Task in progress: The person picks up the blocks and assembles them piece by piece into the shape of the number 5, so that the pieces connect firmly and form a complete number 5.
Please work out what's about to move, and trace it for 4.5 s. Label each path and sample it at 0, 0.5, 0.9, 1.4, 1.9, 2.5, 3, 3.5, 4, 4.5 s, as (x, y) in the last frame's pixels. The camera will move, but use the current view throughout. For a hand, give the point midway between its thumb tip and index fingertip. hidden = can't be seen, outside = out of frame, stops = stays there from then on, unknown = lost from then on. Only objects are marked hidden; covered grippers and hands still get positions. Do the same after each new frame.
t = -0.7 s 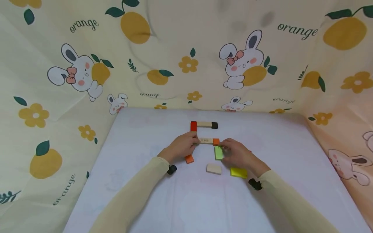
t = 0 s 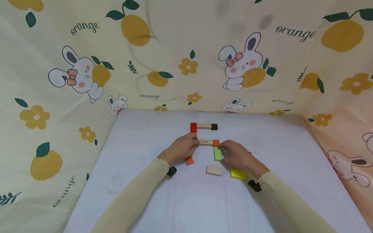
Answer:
left hand: (201, 147) (202, 146) (202, 146) (202, 146) (201, 146) (202, 146) (202, 146) (202, 146) (203, 144) (220, 153)
right hand: (223, 154) (222, 154) (222, 155) (222, 155) (222, 154) (221, 145) stops

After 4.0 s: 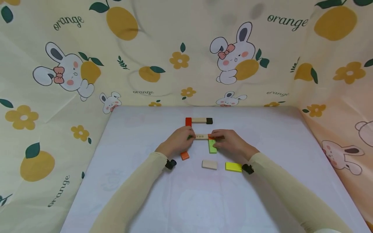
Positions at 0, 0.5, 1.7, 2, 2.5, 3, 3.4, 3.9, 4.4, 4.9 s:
yellow rectangular block: (234, 166) (234, 166) (231, 167) (225, 167) (214, 159) (211, 157) stops
left hand: (198, 139) (214, 148) (231, 168) (226, 168) (216, 161) (213, 160) stops

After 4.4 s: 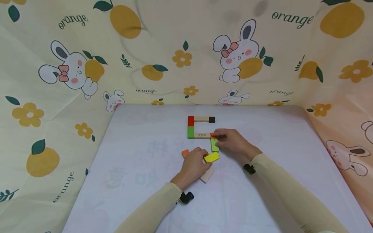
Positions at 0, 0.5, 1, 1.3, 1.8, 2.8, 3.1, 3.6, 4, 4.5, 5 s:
plain wooden rectangular block: (207, 175) (207, 175) (207, 175) (207, 175) (207, 175) (207, 175) (200, 172) (201, 171) (203, 171) (197, 164) (197, 164)
left hand: (213, 159) (213, 159) (213, 159) (213, 159) (212, 159) (208, 165) (212, 172) (213, 173) (211, 174) (203, 165) (204, 163)
right hand: (217, 140) (217, 141) (216, 141) (216, 141) (216, 142) (225, 144) (222, 151) (217, 153) stops

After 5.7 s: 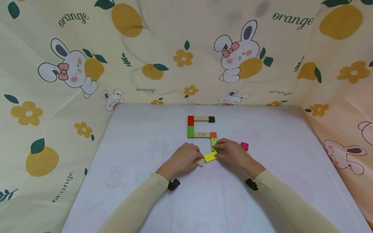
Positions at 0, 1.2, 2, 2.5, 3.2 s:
left hand: (203, 161) (203, 160) (189, 150) stops
right hand: (217, 153) (217, 153) (235, 139) (251, 140) (251, 143)

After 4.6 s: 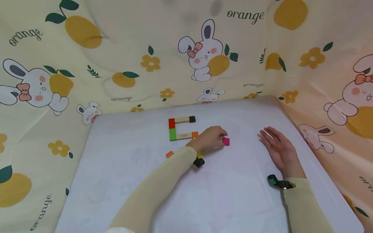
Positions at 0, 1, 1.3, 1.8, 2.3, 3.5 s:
small pink square block: (226, 141) (211, 138) (189, 134) (170, 140) (162, 145) (165, 147)
left hand: (229, 140) (215, 138) (194, 136) (175, 141) (167, 146) (170, 146)

